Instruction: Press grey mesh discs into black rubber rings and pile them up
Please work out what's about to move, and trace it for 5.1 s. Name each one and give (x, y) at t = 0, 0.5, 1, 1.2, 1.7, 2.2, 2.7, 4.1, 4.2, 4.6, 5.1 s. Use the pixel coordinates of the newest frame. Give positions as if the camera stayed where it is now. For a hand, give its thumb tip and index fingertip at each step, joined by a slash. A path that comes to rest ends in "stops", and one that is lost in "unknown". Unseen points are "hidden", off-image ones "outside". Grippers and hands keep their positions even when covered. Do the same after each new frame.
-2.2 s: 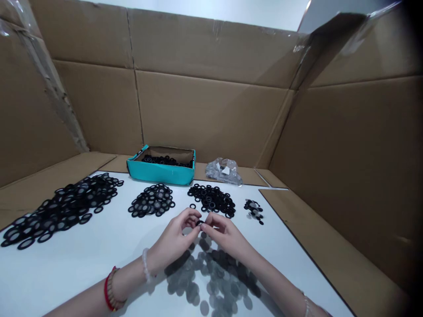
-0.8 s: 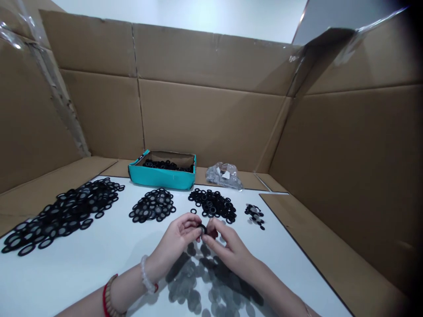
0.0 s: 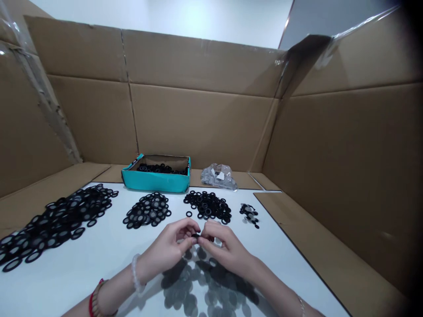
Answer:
left hand: (197, 238)/(201, 233) (200, 237)/(199, 231) (198, 239)/(199, 233) (199, 237)/(198, 229) (200, 231)/(199, 221) (199, 234)/(198, 221) (201, 236)/(202, 226) (195, 240)/(195, 245) (197, 238)/(196, 243) (201, 238)/(196, 243) (200, 229)/(201, 230)
right hand: (200, 237)/(209, 249) (201, 236)/(207, 249) (203, 238)/(211, 252) (204, 238)/(213, 252) (202, 234)/(205, 244) (201, 237)/(212, 249) (203, 231)/(203, 236) (201, 240)/(206, 252) (202, 235)/(207, 248) (199, 237)/(210, 249) (201, 230)/(206, 243)

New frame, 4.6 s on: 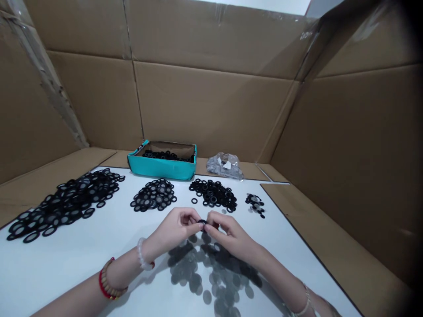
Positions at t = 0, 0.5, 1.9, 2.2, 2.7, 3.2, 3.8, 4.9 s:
left hand: (208, 225)/(203, 230) (207, 216)/(207, 217) (202, 225)/(202, 228) (203, 218)/(202, 221) (205, 219)/(205, 222) (195, 216)/(208, 218) (208, 219)/(206, 214) (204, 214)/(208, 211)
right hand: (206, 224)/(217, 235) (208, 217)/(212, 229) (206, 227)/(219, 236) (206, 220)/(216, 230) (206, 219)/(218, 229) (213, 216)/(210, 228) (207, 223)/(216, 232) (207, 216)/(211, 224)

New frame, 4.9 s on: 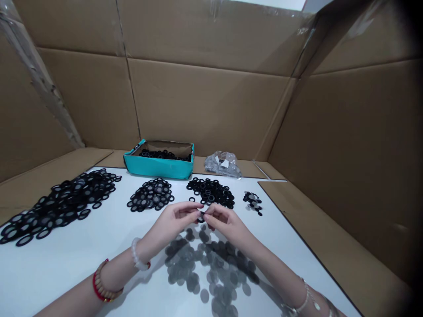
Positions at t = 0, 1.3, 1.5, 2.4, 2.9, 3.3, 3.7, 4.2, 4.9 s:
black rubber ring with mesh: (201, 217) (202, 214) (204, 211) (200, 222) (204, 218) (203, 217) (204, 218) (170, 193) hidden
left hand: (201, 213)/(205, 209) (199, 209)/(203, 210) (198, 206)/(202, 213) (203, 220)/(199, 229) (202, 212)/(200, 225) (203, 215)/(202, 223) (204, 215)/(202, 223) (173, 191)/(175, 193) (195, 200)/(195, 203)
right hand: (203, 215)/(208, 222) (207, 214)/(208, 223) (207, 213)/(210, 222) (202, 225)/(209, 239) (208, 212)/(214, 225) (208, 211)/(212, 224) (206, 213)/(215, 226) (203, 228)/(202, 228) (214, 242)/(204, 237)

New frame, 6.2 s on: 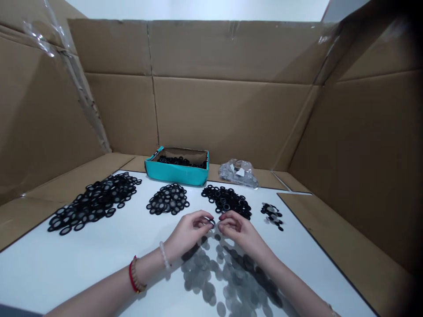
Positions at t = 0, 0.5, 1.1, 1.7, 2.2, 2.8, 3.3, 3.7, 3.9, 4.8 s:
black rubber ring: (211, 223) (209, 218) (216, 224) (214, 222) (216, 224) (217, 223) (216, 223) (219, 225) (219, 227) (219, 229)
left hand: (215, 225)/(216, 220) (212, 221)/(211, 216) (219, 228)/(221, 221) (213, 222)/(212, 217) (217, 226)/(217, 217) (216, 224)/(213, 217) (217, 224)/(211, 217) (217, 227)/(220, 227) (216, 227)/(220, 232) (217, 230)/(223, 230)
right hand: (218, 224)/(222, 221) (218, 228)/(220, 226) (216, 226)/(220, 236) (217, 225)/(224, 234) (216, 227)/(223, 234) (219, 225)/(226, 233) (219, 229)/(229, 238) (221, 230)/(227, 237) (222, 231)/(225, 239) (219, 234)/(230, 247)

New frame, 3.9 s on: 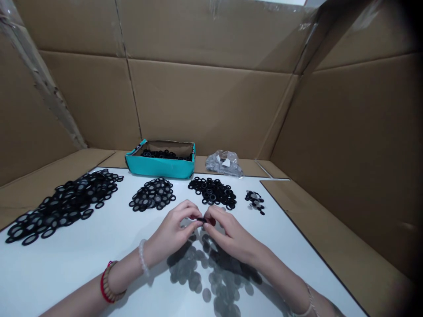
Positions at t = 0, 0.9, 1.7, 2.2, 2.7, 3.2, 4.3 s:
right hand: (207, 223)/(210, 230) (204, 226)/(214, 238) (203, 226)/(210, 233) (206, 221)/(217, 233) (203, 222)/(209, 230) (205, 220)/(211, 230) (203, 221)/(214, 233)

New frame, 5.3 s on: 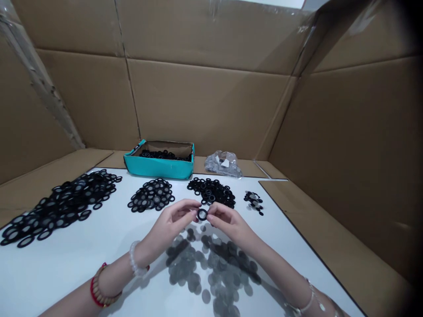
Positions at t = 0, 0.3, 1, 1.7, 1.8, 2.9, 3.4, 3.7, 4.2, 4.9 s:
black rubber ring: (202, 214) (200, 218) (201, 216) (202, 218) (201, 217) (148, 179) hidden hidden hidden hidden
black rubber ring: hidden hidden hidden hidden hidden hidden (197, 182) (197, 191) (207, 211) (205, 213)
left hand: (198, 212)/(203, 207) (201, 219)/(202, 223) (203, 214)/(205, 223) (200, 215)/(204, 220) (199, 214)/(204, 219) (152, 175)/(154, 176) (199, 189)/(198, 188) (200, 187)/(198, 188) (208, 212)/(208, 214) (207, 216)/(203, 211)
right hand: (207, 215)/(211, 222) (204, 221)/(212, 229) (207, 215)/(208, 227) (205, 216)/(209, 227) (205, 216)/(208, 226) (209, 252)/(198, 252) (208, 246)/(204, 250) (214, 216)/(206, 212) (208, 209)/(208, 212) (209, 214)/(216, 218)

